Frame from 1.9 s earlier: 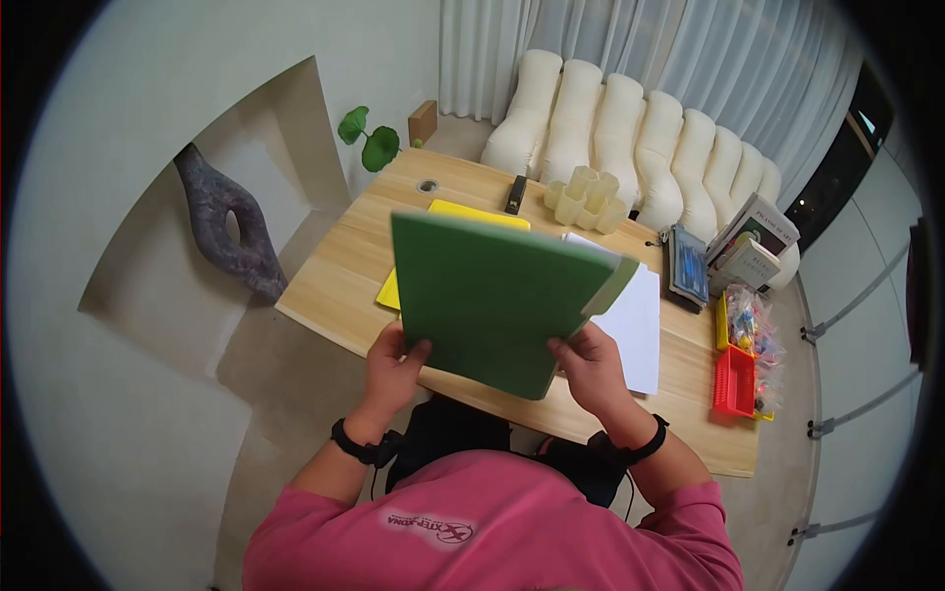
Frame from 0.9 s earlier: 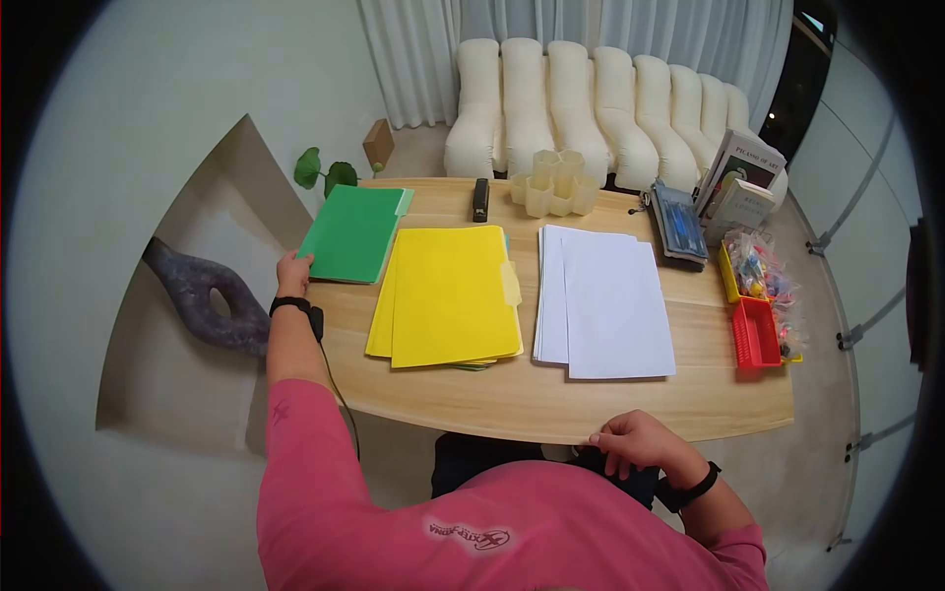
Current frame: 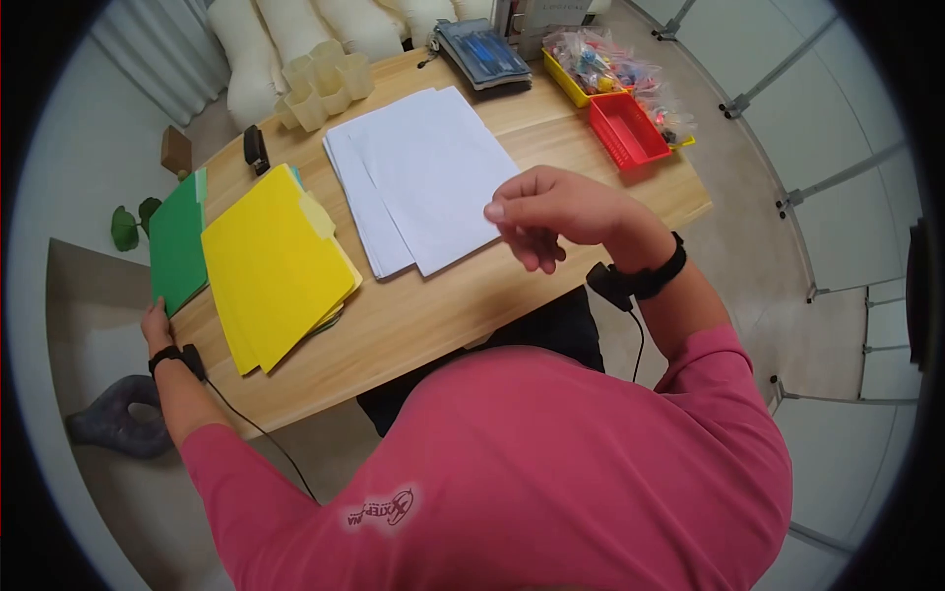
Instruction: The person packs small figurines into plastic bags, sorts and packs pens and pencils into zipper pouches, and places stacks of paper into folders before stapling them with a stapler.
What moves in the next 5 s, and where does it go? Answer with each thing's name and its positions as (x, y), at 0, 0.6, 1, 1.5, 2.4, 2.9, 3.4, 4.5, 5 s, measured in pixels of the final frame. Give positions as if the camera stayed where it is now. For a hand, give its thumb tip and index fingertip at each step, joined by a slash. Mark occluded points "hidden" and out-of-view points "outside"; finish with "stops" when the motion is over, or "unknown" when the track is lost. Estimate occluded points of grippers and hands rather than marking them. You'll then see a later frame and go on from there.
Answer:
yellow folder: (278, 266) (278, 266) (277, 258) (293, 246) (285, 251) (285, 251) (285, 251) (292, 265) (286, 284)
white paper sheets: (436, 177) (436, 177) (436, 177) (455, 168) (438, 178) (443, 167) (424, 88) (453, 61) (420, 71)
left hand: (161, 293)/(162, 298) (193, 300)/(174, 310) (276, 319)/(230, 306) (289, 297)/(246, 284) (379, 200)/(356, 199) (390, 188)/(376, 175) (364, 144)/(348, 130) (363, 337)/(319, 293) (354, 352)/(326, 317)
right hand: (489, 210)/(517, 240) (490, 59)/(490, 80) (523, 60)/(515, 82) (482, 145)/(495, 130) (479, 159)/(491, 157) (482, 146)/(495, 141) (482, 101)/(476, 79) (506, 74)/(494, 62) (489, 79)/(478, 64)

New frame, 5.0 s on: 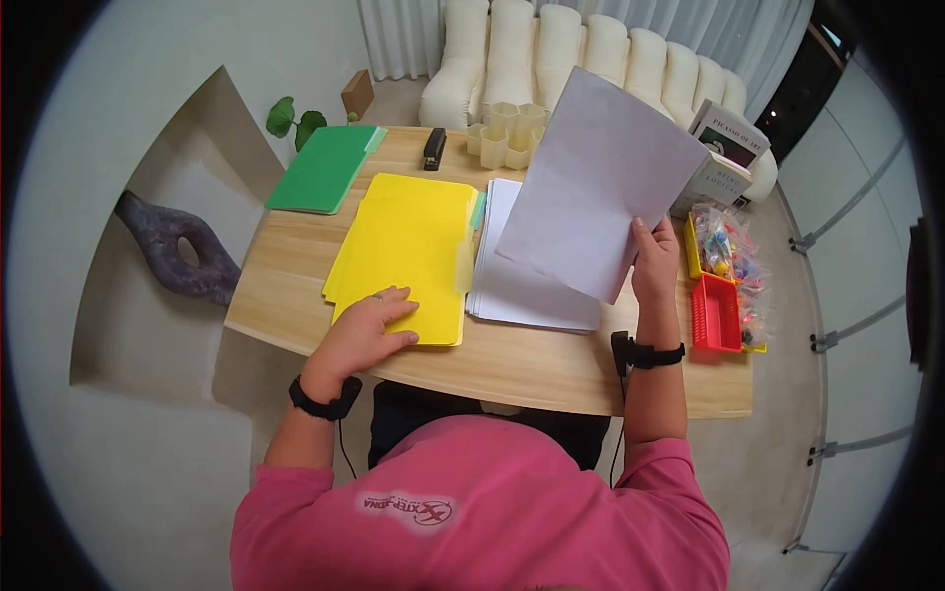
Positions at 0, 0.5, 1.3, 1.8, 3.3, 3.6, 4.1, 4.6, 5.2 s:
yellow folder: (406, 262) (397, 262) (322, 262) (313, 262) (372, 253) (352, 243) (300, 255) stops
white paper sheets: (598, 185) (554, 194) (405, 256) (394, 260) (424, 320) (401, 282) (382, 261) (382, 262) (388, 258)
left hand: (414, 346)/(412, 307) (400, 306)/(400, 303) (309, 300)/(304, 287) (307, 299)/(313, 294) (378, 339)/(339, 273) (333, 298)/(334, 279) (302, 298)/(316, 294) (305, 300)/(312, 294) (308, 304)/(322, 310)
right hand: (638, 218)/(637, 202) (613, 217)/(609, 203) (445, 245)/(447, 245) (432, 247)/(436, 249) (424, 251)/(435, 247) (415, 256)/(427, 256) (429, 269)/(441, 268) (429, 266)/(445, 267) (440, 209)/(457, 213)

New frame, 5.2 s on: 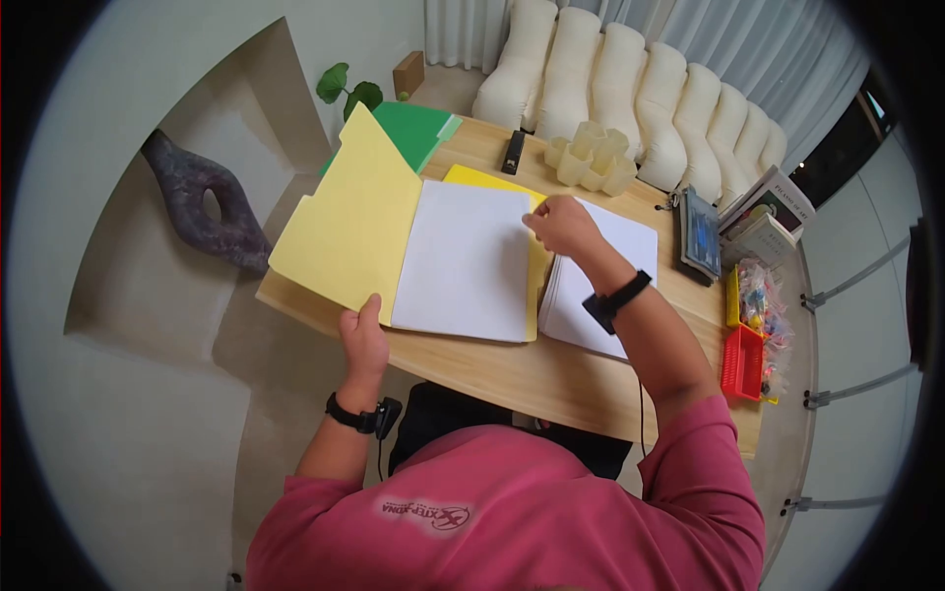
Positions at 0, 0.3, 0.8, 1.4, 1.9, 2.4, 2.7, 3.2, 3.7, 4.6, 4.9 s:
yellow folder: (376, 239) (376, 233) (376, 226) (373, 223) (372, 223) (375, 223) (374, 221) (368, 221) (378, 227) (469, 282) (479, 195)
black stapler: (512, 152) (511, 160) (500, 129) (451, 145) (455, 140) (516, 152) stops
left hand: (372, 295)/(386, 303) (374, 295)/(381, 317) (371, 300)/(376, 329) (371, 307)/(383, 306) (373, 305)/(384, 303) (371, 303)/(385, 309) (371, 303)/(385, 310) (372, 302)/(386, 307) (383, 304)/(393, 306) (418, 323)/(413, 306) (417, 280)/(417, 256)
right hand: (527, 220)/(540, 226) (513, 133)/(521, 140) (493, 124)/(507, 128) (436, 126)/(445, 140) (448, 116)/(453, 133) (514, 138)/(515, 141) (463, 161)/(468, 167) (441, 179)/(442, 183) (494, 167)/(494, 167) (562, 285)/(568, 270) (558, 240)/(561, 203)

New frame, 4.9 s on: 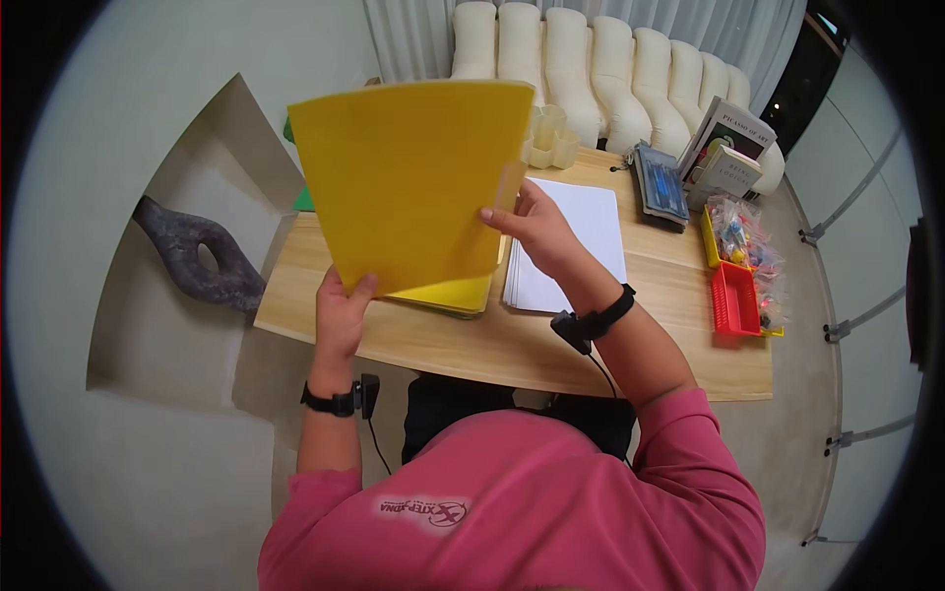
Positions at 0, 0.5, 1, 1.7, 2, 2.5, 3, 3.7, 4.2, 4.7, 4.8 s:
yellow folder: (411, 189) (416, 221) (441, 193) (341, 136) (354, 166) stops
left hand: (374, 274)/(371, 254) (383, 248)/(371, 229) (370, 262)/(368, 255) (289, 164)/(289, 161) (306, 182)/(307, 177) (309, 194)/(304, 192) (307, 196)/(303, 198) (323, 182)/(309, 185) stops
right hand: (485, 211)/(490, 180) (475, 221)/(474, 203) (498, 204)/(499, 192) (694, 185)/(685, 179) (694, 218)/(686, 212) (685, 223)/(676, 215) (679, 222)/(670, 216) (675, 222)/(666, 217) stops

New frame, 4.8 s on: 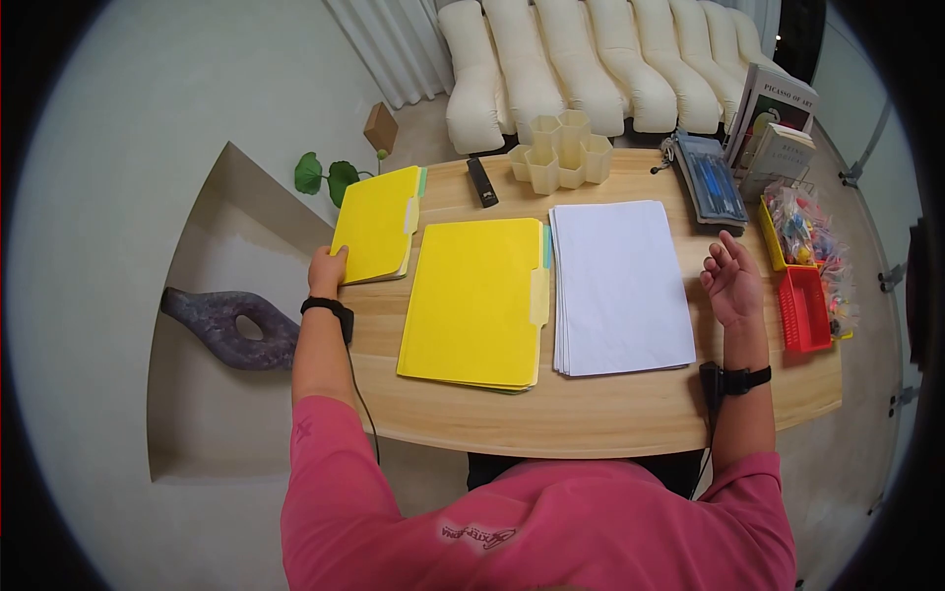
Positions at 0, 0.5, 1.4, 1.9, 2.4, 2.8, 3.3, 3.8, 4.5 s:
white paper sheets: (620, 287) (620, 287) (637, 296) stops
left hand: (344, 246)/(332, 250) (345, 245)/(331, 249) (591, 334)/(572, 295) (548, 347)/(522, 302) (534, 361)/(510, 313) (538, 358)/(528, 319) (544, 365)/(528, 345) (518, 358)/(517, 346) (523, 348)/(524, 340)
right hand: (731, 239)/(720, 232) (731, 239)/(718, 233) (690, 269)/(681, 275) (688, 268)/(683, 275) (688, 268)/(684, 275) (688, 268)/(684, 274) (688, 268)/(683, 274) (686, 268)/(682, 273) (682, 279)/(691, 296)

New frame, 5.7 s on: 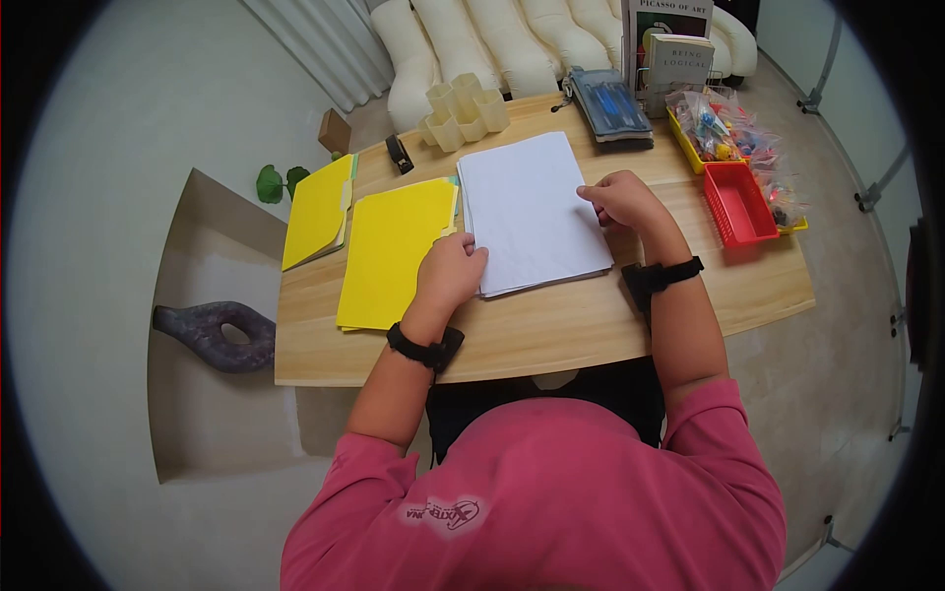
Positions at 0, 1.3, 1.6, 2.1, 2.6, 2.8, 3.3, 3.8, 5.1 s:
white paper sheets: (533, 211) (534, 162) (534, 166) (530, 157) (526, 157) (520, 155) (521, 154) (522, 154) (520, 173)
left hand: (482, 252)/(470, 245) (476, 218)/(464, 197) (477, 215)/(464, 194) (483, 217)/(467, 206) (488, 215)/(469, 195) (489, 212)/(463, 190) (490, 214)/(459, 189) (488, 217)/(461, 196) (478, 213)/(478, 193)
right hand: (580, 190)/(599, 212) (587, 149)/(578, 146) (584, 150)/(573, 146) (583, 146)/(573, 143) (580, 148)/(569, 138) (580, 146)/(569, 136) (578, 148)/(567, 139) (578, 148)/(567, 138) (566, 165)/(564, 144)

